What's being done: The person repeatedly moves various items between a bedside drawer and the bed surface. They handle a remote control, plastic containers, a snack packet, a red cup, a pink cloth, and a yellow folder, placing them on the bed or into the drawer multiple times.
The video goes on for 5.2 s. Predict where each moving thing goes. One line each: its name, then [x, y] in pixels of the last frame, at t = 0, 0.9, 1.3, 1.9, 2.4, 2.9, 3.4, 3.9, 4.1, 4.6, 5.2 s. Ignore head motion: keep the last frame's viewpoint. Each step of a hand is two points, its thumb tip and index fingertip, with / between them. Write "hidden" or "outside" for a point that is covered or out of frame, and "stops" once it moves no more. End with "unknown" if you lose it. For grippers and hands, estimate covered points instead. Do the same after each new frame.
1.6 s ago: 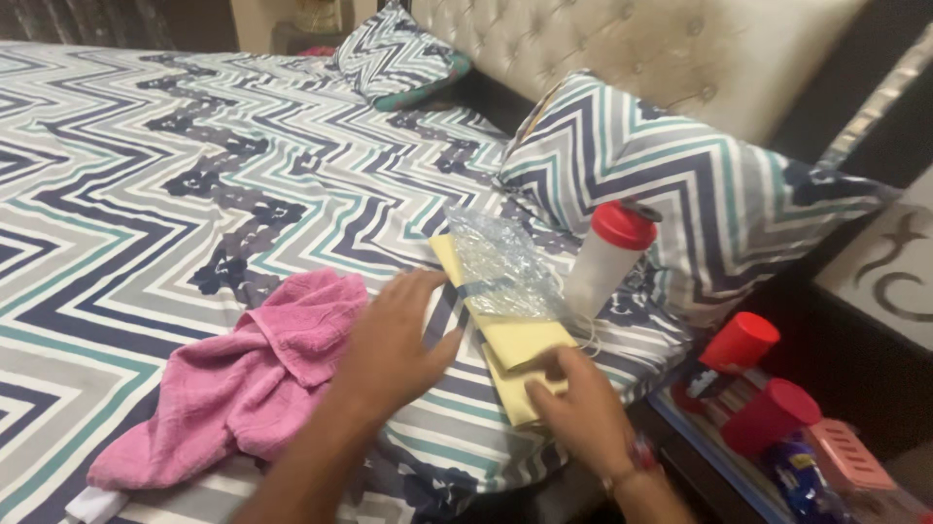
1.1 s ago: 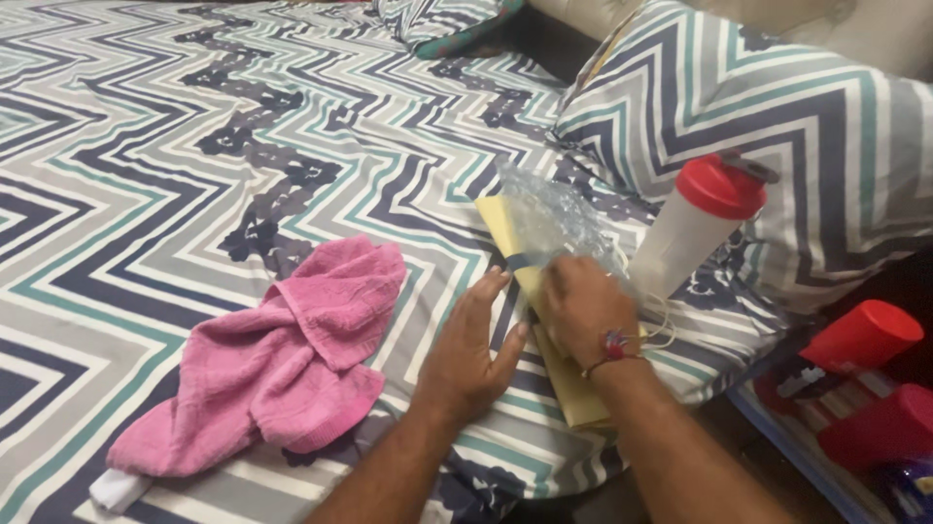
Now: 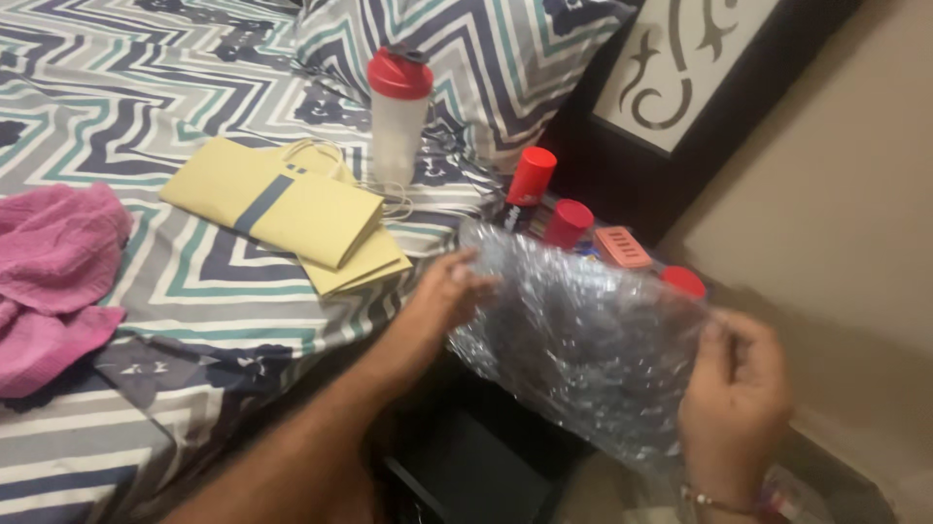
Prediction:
clear plastic bag: [583, 346] [589, 451] [578, 401] [491, 442] [483, 407] [490, 367] [467, 445] stops
folded yellow paper bag: [270, 201] [270, 201] [270, 201] [270, 201] [270, 201] [270, 201] [270, 201] [270, 201] [270, 201] [280, 214] [532, 294]
left hand: [467, 283]/[466, 255] [539, 417]/[536, 406] [521, 373]/[517, 364] [503, 351]/[490, 321] [494, 356]/[475, 337] [488, 363]/[469, 345] [480, 356]/[464, 328] [427, 281]/[370, 231] [384, 261]/[314, 224] [376, 261]/[305, 214] [512, 319]/[479, 258]
right hand: [713, 329]/[712, 322] [650, 358]/[627, 352] [646, 379]/[624, 362] [530, 424]/[526, 423] [510, 417]/[517, 428] [453, 452]/[474, 419] [465, 435]/[478, 420] [420, 271]/[422, 264] [320, 224]/[347, 192] [323, 209]/[343, 208] [581, 367]/[577, 358]

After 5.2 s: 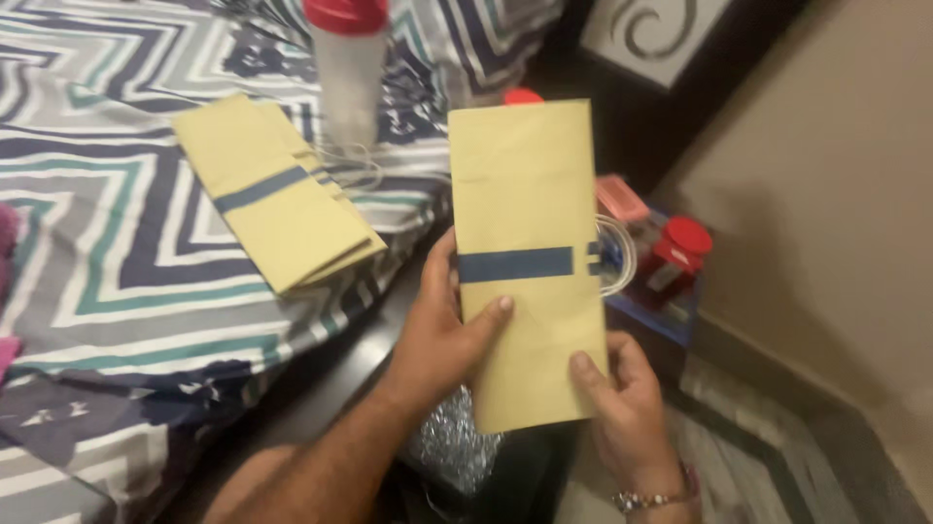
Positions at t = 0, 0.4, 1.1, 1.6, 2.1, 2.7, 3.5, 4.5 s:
folded yellow paper bag: [525, 265] [539, 360] [535, 422] [545, 410] [535, 394] [532, 400] [528, 407] [528, 407]
folded yellow paper bag: [270, 192] [270, 192] [270, 192] [270, 192] [270, 192] [270, 192] [354, 233] [475, 400]
left hand: [505, 302]/[458, 227] [521, 357]/[486, 267] [530, 367]/[505, 327] [518, 371]/[503, 331] [503, 381]/[485, 349] [461, 327]/[442, 271] [393, 275]/[345, 230] [465, 290]/[447, 250]
right hand: [586, 344]/[580, 332] [572, 377]/[566, 371] [554, 416]/[568, 419] [498, 398]/[519, 384] [492, 416]/[508, 385] [467, 316]/[472, 309] [406, 243]/[407, 256] [486, 420]/[476, 411]

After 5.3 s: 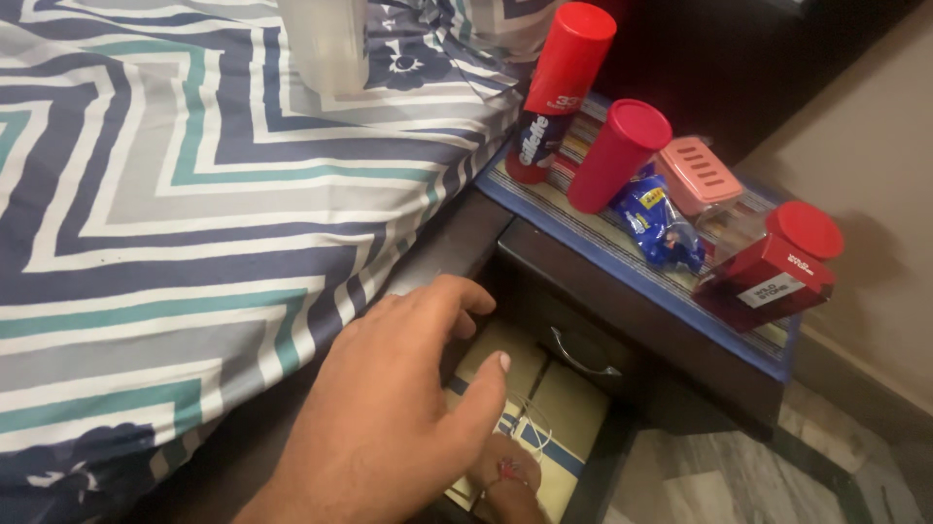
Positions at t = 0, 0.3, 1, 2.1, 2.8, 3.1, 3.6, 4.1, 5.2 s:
folded yellow paper bag: [496, 393] [508, 383] [441, 441] stops
clear shaker bottle with red lid: [325, 44] [325, 44] [325, 44] [325, 44] [325, 44] outside [456, 63] [478, 360] [478, 383]
left hand: [498, 367]/[477, 309] [500, 363]/[482, 308] [517, 335]/[534, 287] [127, 27]/outside outside outside [296, 45]/outside [510, 341]/[499, 239] [502, 321]/[468, 260]
right hand: [465, 433]/[475, 415] [454, 437]/[462, 416] [614, 449]/[726, 321] [580, 294]/[665, 173] outside outside outside [536, 312]/[529, 308] [448, 399]/[511, 374]

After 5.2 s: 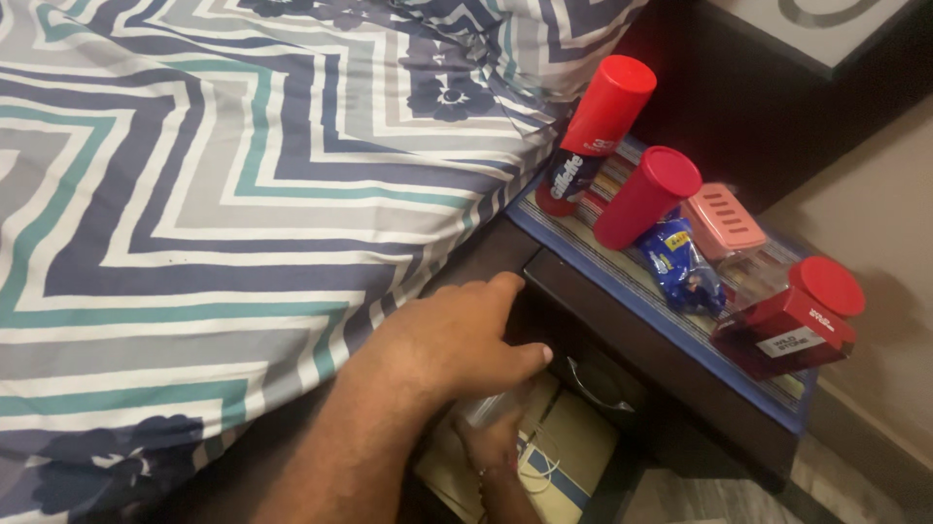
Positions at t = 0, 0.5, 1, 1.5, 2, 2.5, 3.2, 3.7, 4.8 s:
clear shaker bottle with red lid: [493, 408] [476, 439] stops
red Gillette shaving foam can: [593, 137] [593, 137] [593, 137] [583, 144] [593, 153] [611, 303] [546, 443] [555, 410] [513, 420]
left hand: [539, 357]/[504, 293] [548, 362]/[517, 285] [550, 360]/[517, 236] [537, 286]/[477, 152] [549, 275]/[492, 135] [596, 410]/[555, 253] [558, 400]/[538, 309] [566, 406]/[548, 323] [558, 403]/[543, 320]
right hand: [452, 417]/[514, 396] [494, 434]/[522, 421] [682, 322]/[679, 310] [572, 109]/[689, 31] [575, 134]/[687, 86] [651, 257]/[665, 239] [538, 484]/[572, 456] [560, 423]/[570, 404] [494, 419]/[529, 403]

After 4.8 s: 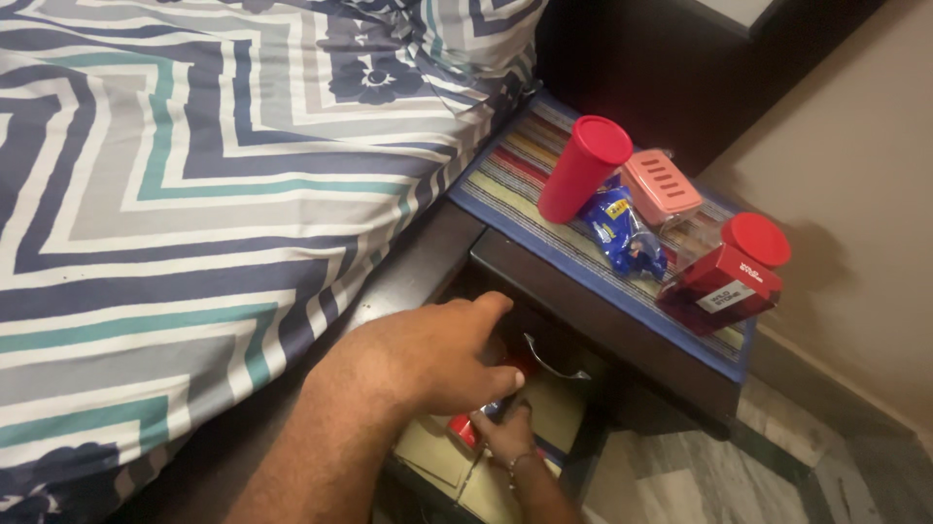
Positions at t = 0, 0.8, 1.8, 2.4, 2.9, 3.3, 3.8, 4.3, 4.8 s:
red Gillette shaving foam can: [491, 408] [496, 460] [425, 505] hidden hidden hidden [433, 503] stops
red lidded tumbler: [583, 170] [583, 170] [583, 170] [583, 170] [583, 176] [590, 169] [504, 368] [494, 422] [501, 401]
left hand: [513, 385]/[496, 302] [517, 394]/[502, 305] [523, 398]/[510, 311] [587, 349]/[521, 253] [572, 291]/[519, 182] [564, 321]/[514, 178] [512, 384]/[507, 271] [491, 379]/[478, 292] [485, 378]/[473, 295]
right hand: [473, 409]/[507, 389] [486, 504]/[505, 496] outside/[468, 490] [595, 339]/[592, 317] [572, 146]/[670, 97] [576, 156]/[657, 138] [506, 349]/[512, 333] [488, 393]/[506, 394] [500, 414]/[508, 412]

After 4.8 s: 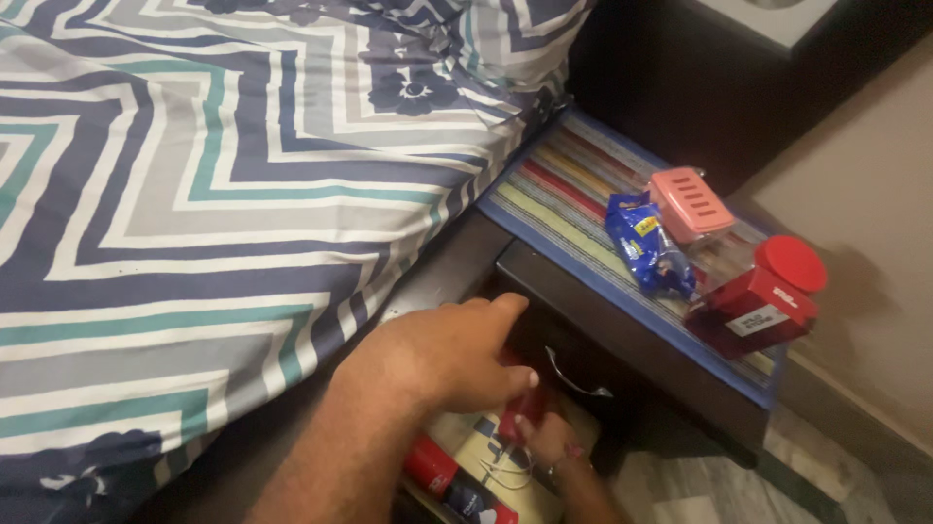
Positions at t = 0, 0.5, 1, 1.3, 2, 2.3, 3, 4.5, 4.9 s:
red lidded tumbler: [523, 408] [557, 449] stops
red Wild Stone box: [749, 316] [749, 316] [770, 339] [784, 356] [712, 411] [655, 419] [581, 428] [585, 486] hidden
left hand: [526, 385]/[512, 303] [562, 406]/[565, 297] [589, 406]/[609, 287] [591, 407]/[611, 285] [637, 437]/[654, 338] [605, 436]/[623, 345] [585, 434]/[592, 350] [574, 410]/[586, 270] [560, 402]/[575, 273]
right hand: [520, 421]/[527, 418] [639, 392]/[636, 377] [770, 360]/[825, 315] [757, 363]/[813, 343] [716, 367]/[716, 340] [645, 414]/[669, 370] [566, 455]/[571, 427] [676, 219]/[727, 206] [659, 227]/[715, 201]

